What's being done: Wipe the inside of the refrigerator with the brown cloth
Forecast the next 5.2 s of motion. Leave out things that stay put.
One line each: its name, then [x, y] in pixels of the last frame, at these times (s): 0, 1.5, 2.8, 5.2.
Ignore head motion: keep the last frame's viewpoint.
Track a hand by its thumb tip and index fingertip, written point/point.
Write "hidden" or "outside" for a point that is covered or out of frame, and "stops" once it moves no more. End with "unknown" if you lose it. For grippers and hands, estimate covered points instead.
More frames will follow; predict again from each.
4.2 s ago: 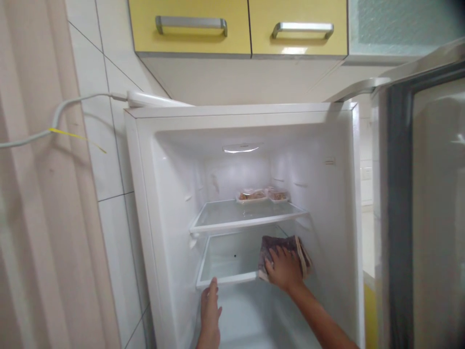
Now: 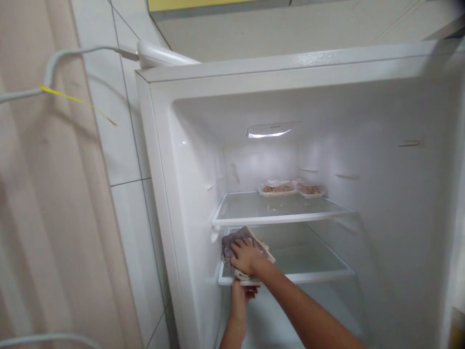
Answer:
brown cloth with cream trim: [244, 252] [245, 258] [250, 270] [243, 246]
left hand: [242, 269]/[251, 277] [243, 274]/[244, 280] [238, 294]/[240, 286] [242, 271]/[249, 279]
right hand: [231, 257]/[230, 246] [224, 267]/[227, 256] [233, 289]/[236, 262] [233, 255]/[234, 243]

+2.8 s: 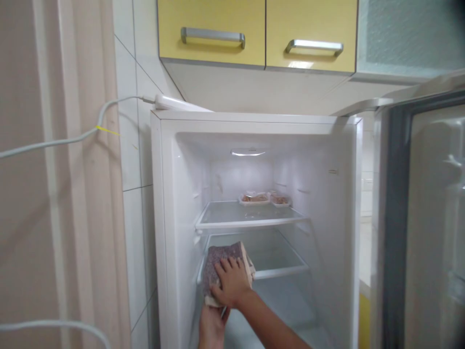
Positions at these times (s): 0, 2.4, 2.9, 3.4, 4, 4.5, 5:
brown cloth with cream trim: [227, 270] [223, 251] [235, 256] [286, 256] [279, 259] [199, 258] [200, 250]
left hand: [214, 294]/[217, 287] [220, 274]/[226, 282] [220, 274]/[225, 283] [224, 273]/[229, 286] [229, 289]/[233, 304] [250, 325]/[247, 320] unknown
right hand: [210, 286]/[215, 264] [213, 259]/[214, 249] [228, 275]/[224, 259] [275, 267]/[275, 255] [268, 254]/[263, 257] [213, 241]/[203, 239] [208, 251]/[207, 241]

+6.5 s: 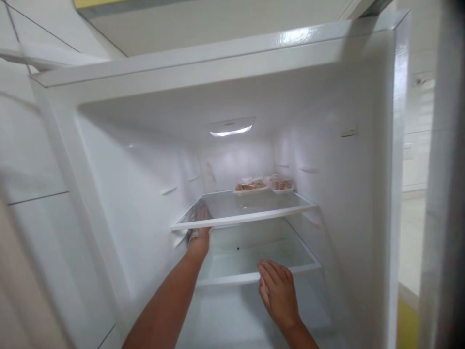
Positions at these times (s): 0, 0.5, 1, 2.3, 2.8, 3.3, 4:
brown cloth with cream trim: hidden hidden [183, 242] hidden hidden [214, 211] hidden
right hand: [265, 277]/[257, 267] [266, 277]/[257, 266] [264, 279]/[255, 268] [288, 273]/[285, 261] [289, 275]/[285, 261] [290, 275]/[285, 261] [290, 279]/[287, 264]

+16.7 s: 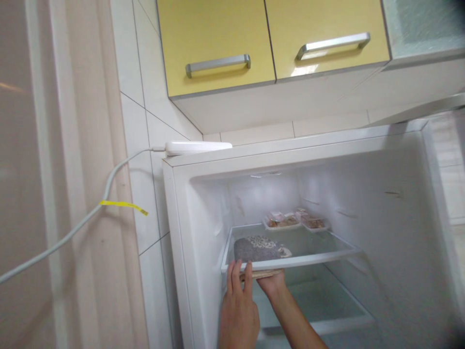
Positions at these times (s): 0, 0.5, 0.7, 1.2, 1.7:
brown cloth with cream trim: hidden [367, 295] [396, 322] [335, 232] [318, 251]

